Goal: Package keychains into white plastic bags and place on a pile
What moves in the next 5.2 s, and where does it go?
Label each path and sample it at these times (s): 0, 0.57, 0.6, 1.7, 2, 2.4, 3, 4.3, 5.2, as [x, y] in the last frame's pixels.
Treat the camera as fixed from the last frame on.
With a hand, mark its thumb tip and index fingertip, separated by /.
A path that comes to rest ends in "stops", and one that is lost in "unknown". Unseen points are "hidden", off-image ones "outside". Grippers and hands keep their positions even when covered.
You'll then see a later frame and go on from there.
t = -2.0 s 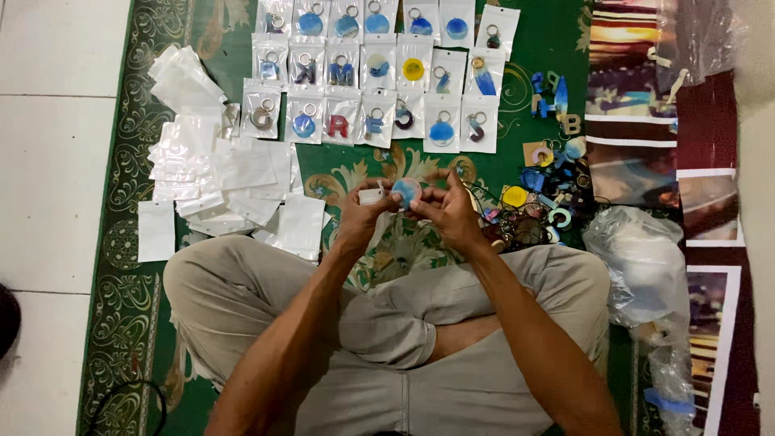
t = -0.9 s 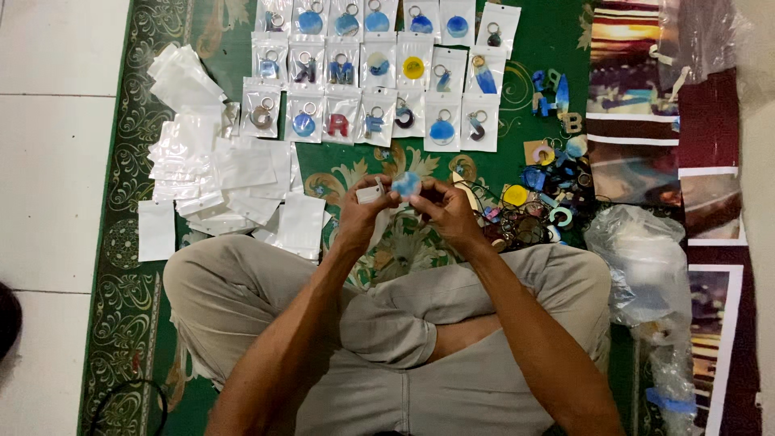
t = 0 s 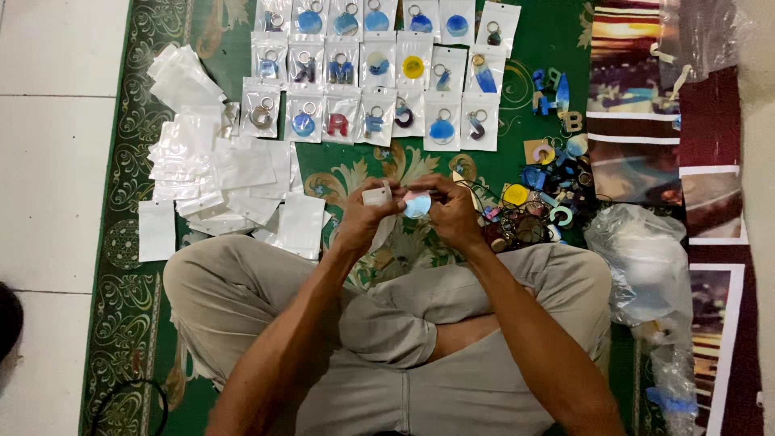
round blue and pink keychain: [417, 203] [405, 195] [405, 194] [405, 191] [405, 190] [404, 187] [405, 189] [402, 192] [393, 186]
left hand: [406, 202]/[396, 184] [395, 193]/[383, 178] [395, 194]/[383, 179] [393, 192]/[383, 178] [393, 193]/[383, 177] [396, 194]/[387, 178] [394, 190]/[385, 179] [394, 190]/[386, 178] [384, 189]/[377, 177]
right hand: [420, 189]/[408, 185] [402, 206]/[402, 174] [399, 207]/[399, 173] [420, 186]/[407, 173] [409, 198]/[406, 173] [417, 188]/[410, 171] [417, 188]/[408, 175] [404, 198]/[405, 182] [407, 196]/[405, 200]

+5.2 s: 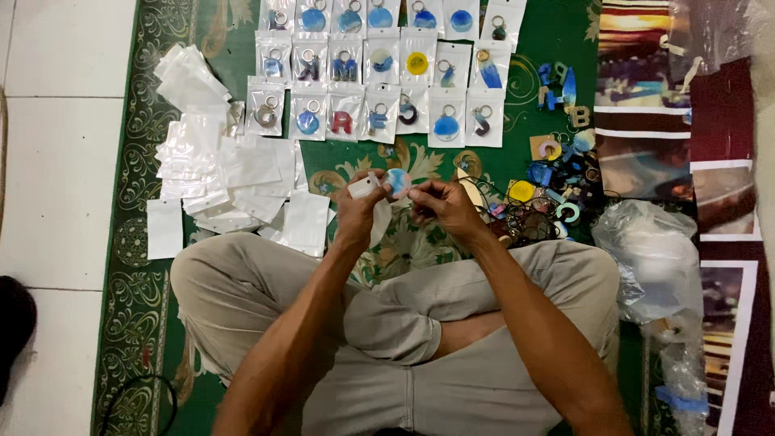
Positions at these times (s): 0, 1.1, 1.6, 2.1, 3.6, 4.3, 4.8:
round blue and pink keychain: [397, 183] [387, 178] [398, 182] [398, 183] [409, 186] [412, 203] [412, 201]
white plastic zip bag: [374, 207] [369, 205] [375, 207] [375, 207] [381, 203] [393, 204] [402, 194]
left hand: [388, 185]/[381, 173] [380, 180]/[368, 171] [392, 184]/[382, 173] [390, 185]/[384, 173] [402, 191]/[400, 185] [397, 214]/[411, 185] [413, 214]/[405, 158]
right hand: [411, 193]/[409, 196] [425, 186]/[420, 179] [425, 184]/[423, 182] [409, 204]/[409, 193] [414, 183]/[414, 205] [410, 194]/[421, 202] [416, 190]/[427, 199]

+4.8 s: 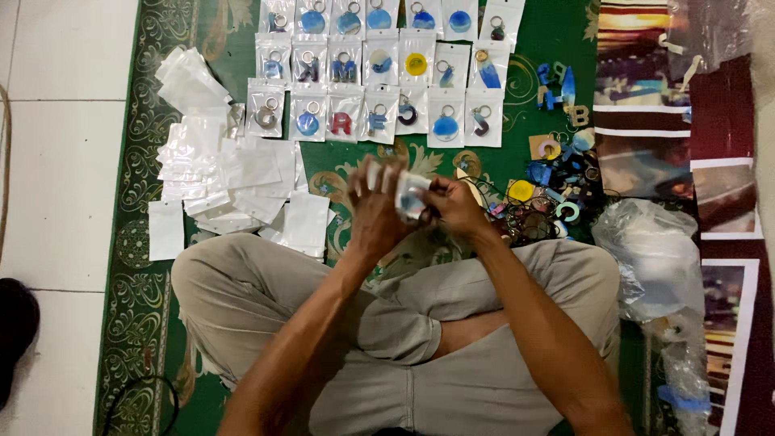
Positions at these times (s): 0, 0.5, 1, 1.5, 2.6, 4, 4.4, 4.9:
round blue and pink keychain: [412, 201] [394, 215] [383, 208] [379, 191] [375, 178] [379, 177] [379, 174] [380, 181]
white plastic zip bag: [402, 194] [371, 188] [372, 194] [367, 182] [384, 187] [386, 187] [386, 184] [389, 190]
left hand: [412, 214]/[404, 158] [381, 182]/[395, 173] [368, 171]/[410, 190] [368, 173]/[397, 173] [394, 180]/[416, 182] [395, 194]/[422, 182] [385, 187]/[409, 169] [366, 185]/[390, 186]
right hand: [415, 189]/[426, 199] [392, 199]/[403, 211] [393, 210]/[388, 229] [388, 198]/[387, 229] [394, 189]/[396, 213] [393, 200]/[409, 219] [387, 187]/[410, 215] [395, 195]/[406, 202]

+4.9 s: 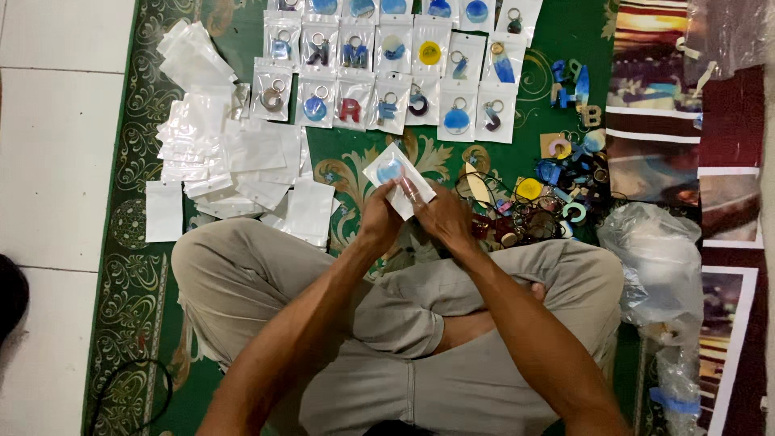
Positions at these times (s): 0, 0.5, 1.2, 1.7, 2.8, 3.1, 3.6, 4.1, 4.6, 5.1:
round blue and pink keychain: [390, 172] [392, 175] [381, 173] [379, 170] [416, 219] [417, 218] [424, 217] [432, 204] [544, 105] [554, 41]
white plastic zip bag: [398, 182] [402, 182] [394, 176] [395, 174] [419, 203] [418, 204] [424, 201] [435, 189] [557, 90] [563, 23]
left hand: [375, 175]/[398, 177] [407, 181]/[401, 196] [396, 174]/[402, 180] [407, 181]/[390, 164] [416, 180]/[410, 192] [419, 179]/[413, 188] [415, 178]/[414, 186] [431, 165]/[422, 166] [380, 207]/[375, 173] [320, 209]/[328, 186]
right hand: [406, 187]/[415, 195] [411, 183]/[429, 195] [415, 176]/[426, 189] [420, 179]/[426, 187] [427, 181]/[436, 190] [423, 180]/[432, 189] [423, 178]/[432, 188] [433, 165]/[448, 181] [567, 79]/[561, 81] [567, 12]/[567, 22]

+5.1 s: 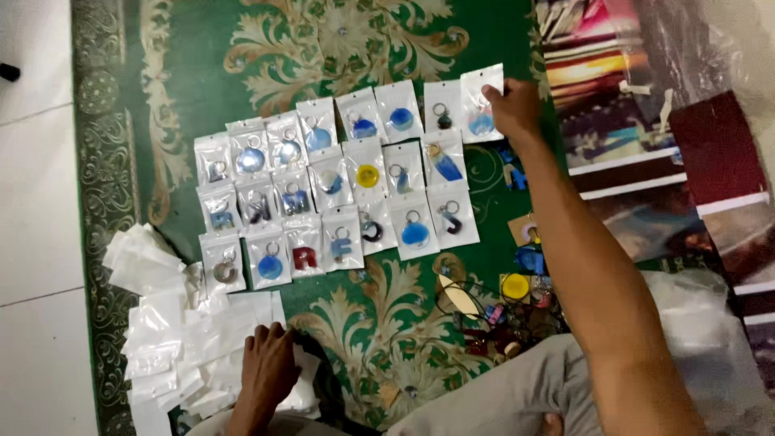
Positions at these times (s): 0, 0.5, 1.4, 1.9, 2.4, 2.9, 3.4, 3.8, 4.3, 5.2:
round blue and pink keychain: [481, 122] [473, 125] [468, 135] stops
white plastic zip bag: [483, 104] [476, 110] [470, 122] stops
white plastic zip bag: hidden hidden [369, 309] [379, 338] [395, 330] [397, 352] [399, 338] [407, 346] [397, 346] [381, 346]
left hand: [296, 368]/[298, 338] [279, 341]/[288, 329] [314, 322]/[283, 308] [407, 355]/[382, 315] [432, 354]/[382, 318] [394, 338]/[395, 335] [399, 346]/[391, 323] [423, 362]/[413, 327] [432, 370]/[432, 338] [431, 360]/[441, 343]
right hand: [484, 88]/[488, 96] [473, 115]/[480, 97] [391, 309]/[409, 316] [397, 346]/[410, 352] [416, 320]/[429, 326] [400, 344]/[418, 358] [418, 333]/[418, 337] [419, 327]/[415, 321] [416, 348]/[417, 347] [419, 333]/[413, 355]

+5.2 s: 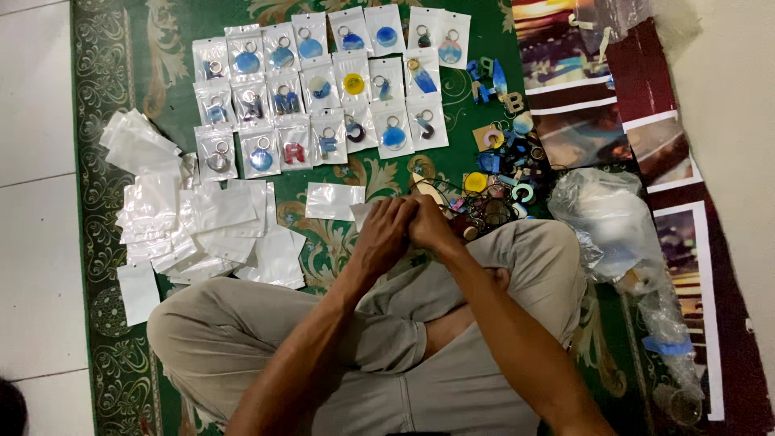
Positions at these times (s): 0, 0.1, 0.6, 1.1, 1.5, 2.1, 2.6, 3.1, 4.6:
white plastic zip bag: [366, 213] [363, 210] [367, 203] [365, 205] [373, 209] [367, 230] [369, 232] [368, 222] [365, 217]
round yellow resin charm: [475, 182] [475, 182] [474, 181] [475, 181] [430, 172] [387, 192] [387, 191] [393, 192] [395, 186]
left hand: [408, 226]/[416, 207] [407, 224]/[415, 203] [384, 199]/[379, 184] [376, 201]/[377, 195] [387, 194]/[389, 192] [376, 192]/[378, 201] [379, 191]/[380, 199] [389, 199]/[384, 190] [389, 198]/[382, 191]
right hand: [398, 207]/[393, 223] [399, 210]/[392, 217] [470, 185]/[485, 175] [480, 184]/[490, 179] [434, 171]/[437, 159] [395, 192]/[391, 179] [394, 195]/[393, 180] [399, 186]/[400, 180] [402, 186]/[396, 168]

